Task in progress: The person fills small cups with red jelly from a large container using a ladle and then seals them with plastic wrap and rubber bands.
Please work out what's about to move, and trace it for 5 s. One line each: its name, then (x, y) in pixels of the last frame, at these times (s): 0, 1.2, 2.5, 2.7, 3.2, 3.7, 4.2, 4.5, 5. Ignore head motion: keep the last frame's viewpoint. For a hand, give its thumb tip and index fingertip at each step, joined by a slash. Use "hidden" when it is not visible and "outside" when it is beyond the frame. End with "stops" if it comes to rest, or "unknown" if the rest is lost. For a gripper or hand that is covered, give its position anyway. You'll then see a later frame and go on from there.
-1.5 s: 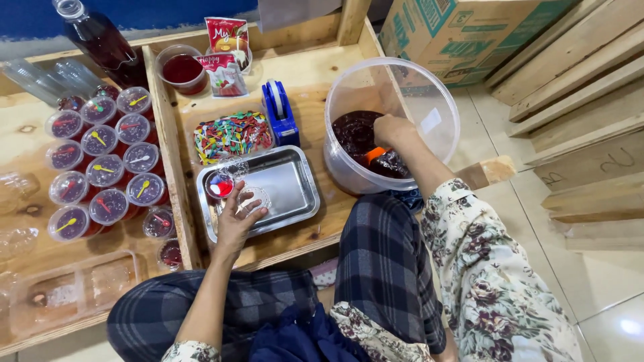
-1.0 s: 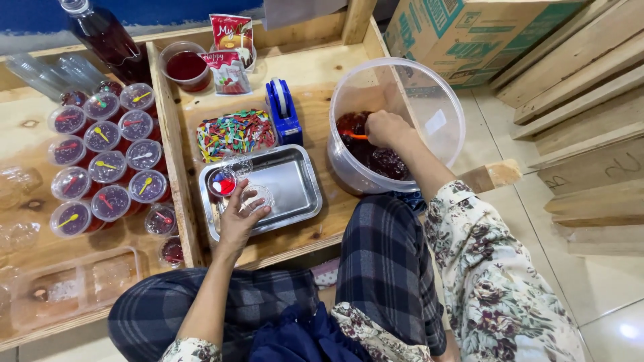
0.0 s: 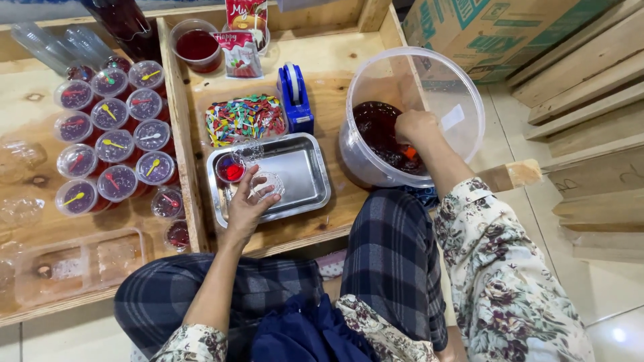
orange plastic ladle: (410, 153) (374, 136) (395, 110) (402, 112) (431, 113) (418, 142) (384, 175) (443, 147) (396, 142)
small clear cup with hinged lid: (266, 186) (265, 188) (271, 192) (275, 196) (324, 176) (334, 161) (333, 165) (332, 166) (327, 169)
left hand: (279, 200)/(254, 167) (278, 201)/(253, 167) (285, 204)/(258, 174) (290, 206)/(263, 177) (341, 189)/(313, 152) (353, 179)/(330, 135) (351, 181)/(329, 139) (351, 183)/(327, 141) (346, 181)/(316, 141)
right hand: (412, 134)/(409, 138) (388, 123)/(388, 125) (405, 96)/(406, 94) (414, 87)/(409, 97) (516, 76)/(499, 81) (503, 108)/(489, 101) (429, 198)/(427, 177) (539, 136)/(532, 124) (420, 122)/(413, 112)

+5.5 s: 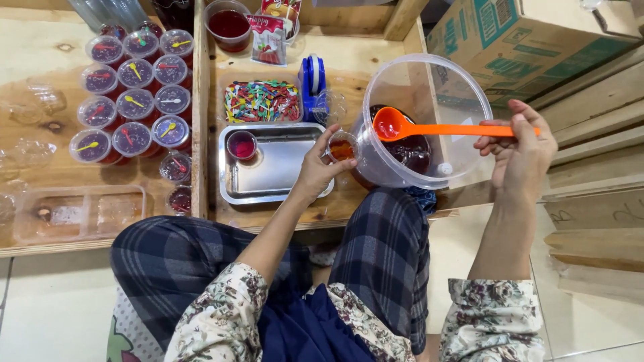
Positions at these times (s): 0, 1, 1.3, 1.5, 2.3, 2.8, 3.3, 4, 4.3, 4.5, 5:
orange plastic ladle: (443, 130) (336, 133) (288, 135) (300, 127) (323, 185) stops
small clear cup with hinged lid: (341, 149) (291, 133) (271, 134) (263, 132) (270, 132) (287, 140) (320, 119) (386, 100) (387, 100) (386, 99) (310, 130)
left hand: (355, 166)/(339, 126) (309, 149)/(286, 108) (289, 148)/(266, 110) (281, 146)/(258, 106) (283, 146)/(263, 111) (295, 154)/(278, 118) (330, 137)/(310, 93) (398, 119)/(374, 65) (399, 119)/(379, 65) (396, 120)/(377, 68) (317, 146)/(306, 105)
right hand: (522, 119)/(515, 103) (385, 151)/(382, 128) (322, 175)/(313, 159) (341, 155)/(339, 137) (310, 204)/(310, 188) (318, 116)/(317, 104) (311, 161)/(314, 161) (310, 146)/(309, 144) (314, 144)/(311, 141) (318, 140)/(313, 137) (318, 133)/(313, 123)

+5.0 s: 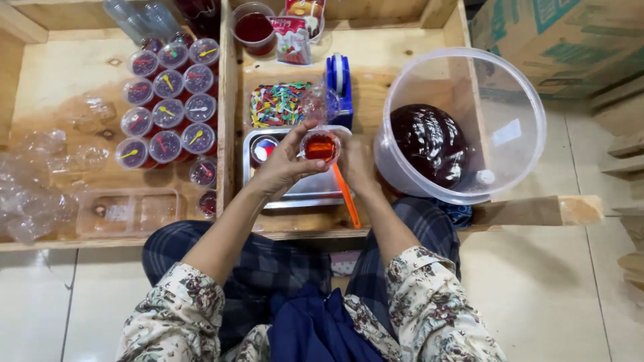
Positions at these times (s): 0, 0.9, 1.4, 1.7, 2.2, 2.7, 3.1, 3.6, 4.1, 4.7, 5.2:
small clear cup with hinged lid: (320, 148) (283, 160) (293, 164) (293, 163) (296, 165) (303, 172) (303, 167) (303, 172) stops
left hand: (326, 166)/(316, 120) (285, 162)/(278, 141) (291, 168)/(287, 145) (294, 165)/(288, 142) (298, 167)/(291, 143) (302, 172)/(295, 152) (296, 165)/(294, 150) (299, 169)/(295, 153) stops
right hand: (335, 144)/(329, 133) (312, 168)/(287, 160) (292, 158)/(295, 149) (294, 156)/(293, 151) (295, 161)/(298, 152) (298, 165)/(299, 157) (302, 164)/(303, 155) (306, 164)/(306, 156) (301, 163)/(303, 159) (305, 161)/(313, 158) (303, 162)/(308, 157)

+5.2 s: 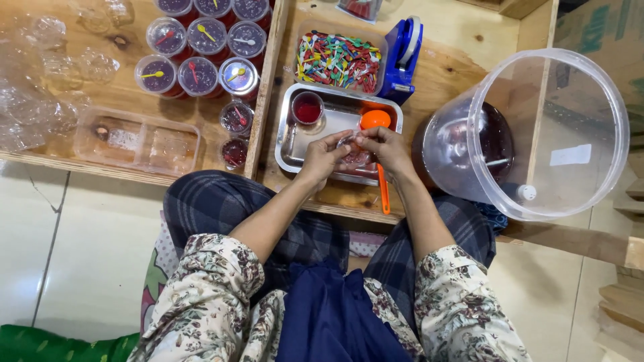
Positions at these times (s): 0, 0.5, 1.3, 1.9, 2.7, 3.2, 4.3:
small clear cup with hinged lid: (354, 153) (353, 149) (352, 152) (349, 144) (344, 134) (324, 110) (322, 119)
left hand: (351, 148)/(350, 132) (352, 147)/(347, 127) (345, 145)/(340, 128) (342, 140)/(337, 133) (332, 134)/(330, 128) (314, 113)/(310, 108) (314, 122)/(311, 118)
right hand: (355, 139)/(361, 135) (360, 140)/(369, 140) (354, 148)/(362, 138) (354, 144)/(361, 129) (360, 128)/(363, 120) (352, 97)/(348, 86) (334, 116)/(332, 112)

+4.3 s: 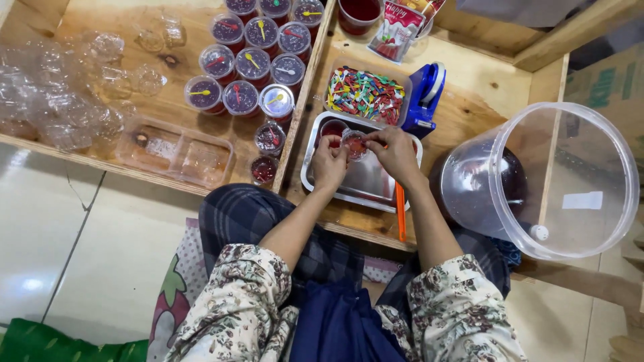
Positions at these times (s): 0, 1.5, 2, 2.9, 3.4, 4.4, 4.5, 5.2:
small clear cup with hinged lid: (354, 146) (267, 152) (267, 151) (264, 166) (264, 163) (264, 157) stops
tiny red plastic spoon: (359, 143) (267, 153) (266, 152) hidden hidden (266, 154) stops
left hand: (347, 148)/(343, 144) (255, 153)/(261, 148) (256, 153)/(260, 146) (248, 156)/(256, 146) (187, 152)/(189, 139) (139, 51)/(131, 7) (134, 39)/(135, 10) (142, 46)/(140, 38)
right hand: (366, 144)/(365, 140) (274, 158)/(269, 153) (269, 158)/(269, 156) (282, 168)/(267, 148) (248, 170)/(233, 157) (190, 23)/outside (185, 25)/outside (171, 22)/(177, 18)

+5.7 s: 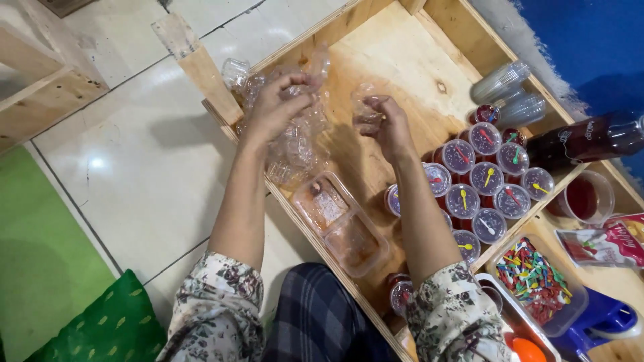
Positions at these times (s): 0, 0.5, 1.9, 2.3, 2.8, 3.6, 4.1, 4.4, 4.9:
orange plastic ladle: (527, 350) (527, 350) (527, 350) (527, 350) (527, 350) (527, 350) (527, 350) (527, 350) outside
bunch of empty clear cups: (302, 111) (292, 130) (298, 244) outside outside outside stops
left hand: (316, 106)/(313, 88) (282, 132)/(279, 115) (259, 185)/(268, 160) (411, 298)/(427, 271) outside outside/(488, 352) outside/(522, 351) outside/(525, 361) (521, 352)/outside
right hand: (371, 105)/(365, 99) (320, 130)/(318, 97) (331, 190)/(331, 175) (456, 300)/(457, 283) outside outside outside outside outside

